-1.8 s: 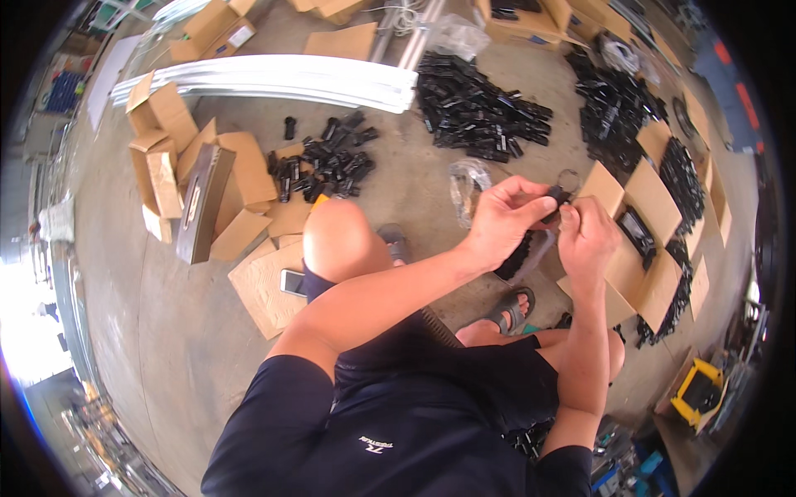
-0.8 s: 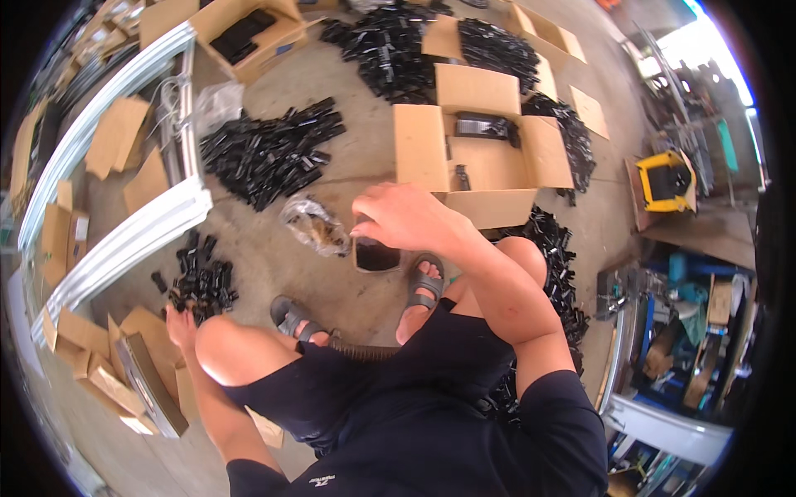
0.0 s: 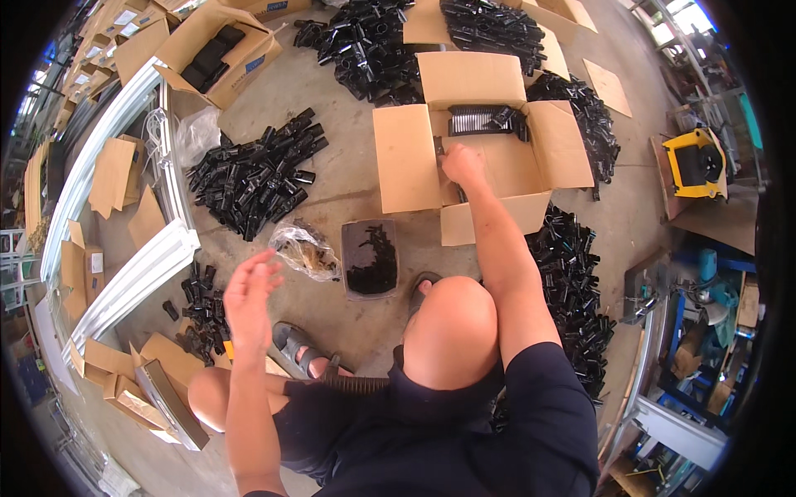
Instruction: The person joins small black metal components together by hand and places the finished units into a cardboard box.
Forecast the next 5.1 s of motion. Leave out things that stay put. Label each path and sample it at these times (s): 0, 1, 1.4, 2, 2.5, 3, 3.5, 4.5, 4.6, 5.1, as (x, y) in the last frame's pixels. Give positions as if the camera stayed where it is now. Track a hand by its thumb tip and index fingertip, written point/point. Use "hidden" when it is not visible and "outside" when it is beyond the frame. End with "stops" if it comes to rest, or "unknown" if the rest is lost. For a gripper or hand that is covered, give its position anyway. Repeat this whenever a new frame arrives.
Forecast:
black metal clamp half: (461, 194) (461, 194) (461, 194) (461, 194) (402, 201) (162, 416) (157, 453) (160, 430) (159, 428) (146, 440)
black metal clamp half: (440, 150) (488, 147) (472, 153) (492, 153) (483, 144) (462, 123) (287, 295) (305, 266) (305, 283) (293, 277)
left hand: (262, 268)/(268, 253) (340, 289)/(341, 275) (345, 297)/(343, 282) (364, 305)/(359, 287) (335, 424)/(330, 395) (347, 370)/(344, 321) (278, 299)/(297, 279) (294, 290)/(308, 267) (289, 291)/(299, 265) (300, 299)/(300, 268)
right hand: (443, 154)/(451, 155) (486, 151)/(490, 144) (470, 160)/(478, 150) (489, 158)/(495, 155) (459, 167)/(468, 162) (456, 140)/(454, 122) (292, 307)/(285, 288) (303, 267)/(300, 249) (305, 270)/(300, 251) (300, 291)/(284, 268)

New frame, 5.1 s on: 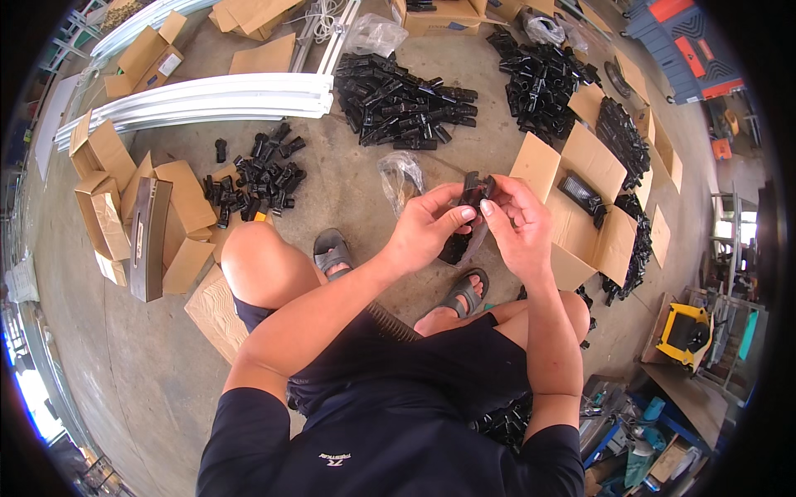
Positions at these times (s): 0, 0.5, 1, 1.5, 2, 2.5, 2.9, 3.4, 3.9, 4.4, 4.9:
black metal clamp half: (470, 193) (472, 196) (482, 203) (476, 204) (480, 208) (454, 160) (471, 180) (459, 171) (457, 192) (449, 170) (440, 145)
black metal clamp half: (485, 191) (483, 197) (489, 203) (484, 204) (488, 209) (462, 163) (474, 176) (464, 169) (461, 191) (454, 170) (446, 147)
left hand: (471, 211)/(479, 191) (473, 217)/(479, 195) (475, 229)/(480, 205) (469, 229)/(476, 204) (474, 237)/(479, 206) (457, 187)/(431, 133) (460, 201)/(455, 135) (441, 191)/(460, 135) (439, 206)/(464, 150) (440, 209)/(465, 155) (435, 168)/(428, 147)
right hand: (485, 205)/(486, 181) (480, 211)/(485, 185) (480, 215)/(485, 189) (479, 217)/(485, 188) (481, 219)/(487, 193) (483, 187)/(483, 186) (453, 219)/(454, 216) (476, 200)/(477, 197) (468, 195)/(467, 187) (458, 205)/(453, 192) (462, 176)/(462, 176)

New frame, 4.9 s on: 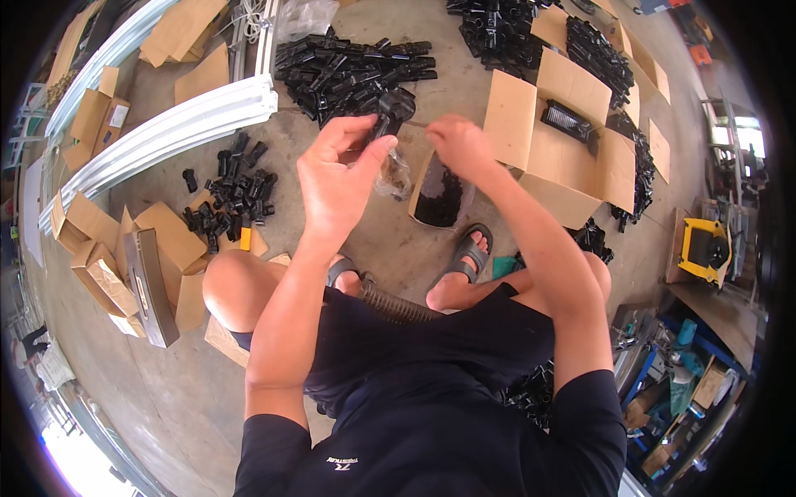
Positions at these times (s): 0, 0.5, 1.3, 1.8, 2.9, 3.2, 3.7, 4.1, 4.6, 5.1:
black metal clamp half: (388, 116) (359, 111) (402, 123) (420, 138) (428, 138) stops
black metal clamp half: (397, 116) (368, 110) (413, 123) (428, 138) stops
small metal nut: hidden hidden (439, 130) (436, 144) (445, 147) stops
left hand: (391, 143)/(377, 121) (340, 127)/(353, 116) (385, 139)/(391, 133) (406, 153)/(407, 143) (416, 150)/(417, 143) stops
right hand: (432, 136)/(432, 136) (393, 173)/(395, 171) (447, 135)/(443, 120) (449, 149)/(443, 135) (455, 146)/(449, 136) (451, 145)/(446, 135) (451, 146)/(448, 135) (450, 146)/(446, 136) (447, 148)/(448, 136) (455, 147)/(449, 135)

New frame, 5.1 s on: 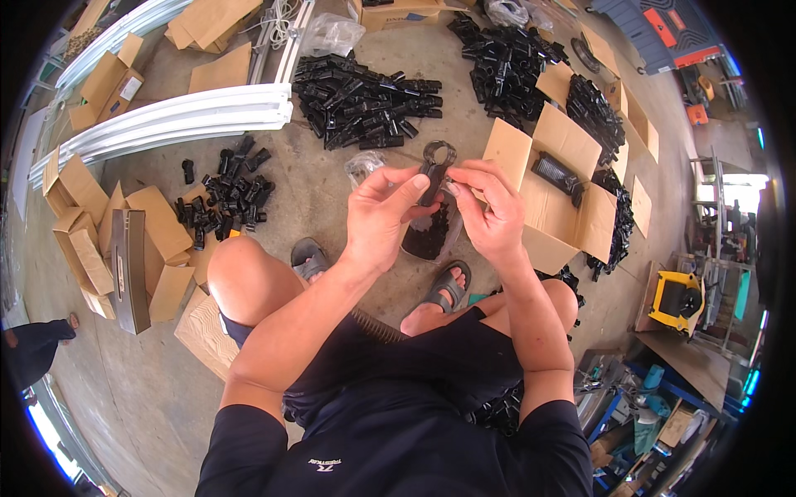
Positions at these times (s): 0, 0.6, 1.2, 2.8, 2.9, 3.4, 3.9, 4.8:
left hand: (419, 181)/(420, 175) (421, 184)/(422, 178) (424, 188)/(425, 181) (425, 187)/(425, 184) (425, 184)/(425, 181) (425, 185)/(426, 179) (425, 186)/(426, 180) (405, 169)/(409, 164)
right hand: (456, 185)/(454, 174) (449, 186)/(455, 178) (444, 186)/(456, 187) (450, 182)/(460, 189) (450, 181)/(460, 187) (449, 184)/(458, 186) (449, 182)/(458, 183) (446, 188)/(456, 190)

